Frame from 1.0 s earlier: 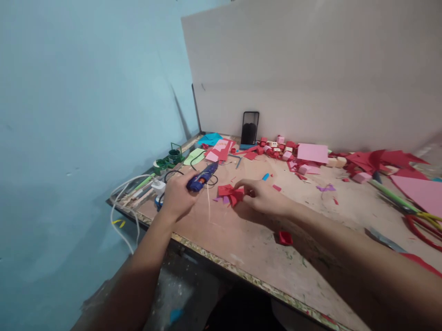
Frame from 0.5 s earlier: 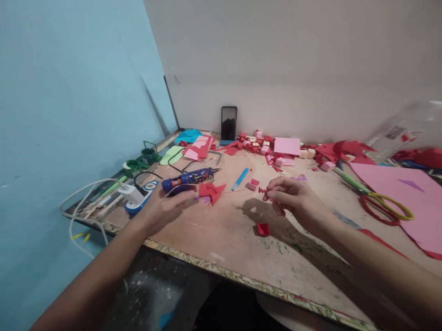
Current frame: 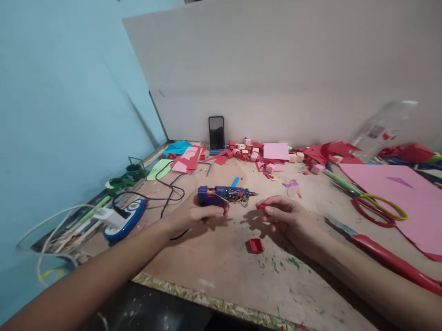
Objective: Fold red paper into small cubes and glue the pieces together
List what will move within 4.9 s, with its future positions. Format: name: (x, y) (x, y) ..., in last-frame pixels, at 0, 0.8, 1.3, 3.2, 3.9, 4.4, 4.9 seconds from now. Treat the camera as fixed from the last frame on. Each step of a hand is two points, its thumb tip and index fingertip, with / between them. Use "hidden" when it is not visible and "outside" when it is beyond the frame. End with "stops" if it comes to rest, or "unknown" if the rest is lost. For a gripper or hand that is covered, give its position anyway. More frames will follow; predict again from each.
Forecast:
blue hot glue gun: (224, 195) (223, 204) (225, 205) (200, 191) (195, 207) stops
small folded red paper strip: (262, 207) (263, 206) (262, 207) (268, 210) (282, 216) stops
left hand: (227, 212)/(225, 213) (231, 220)/(221, 224) (230, 221)/(221, 225) (200, 202)/(198, 202) (247, 240)/(259, 248) (245, 242)/(249, 251) (254, 248)/(255, 251)
right hand: (263, 208)/(263, 206) (263, 208)/(261, 206) (261, 208)/(260, 207) (270, 211)/(271, 209) (284, 213)/(286, 218) (287, 214)/(286, 217) (283, 213)/(286, 219)

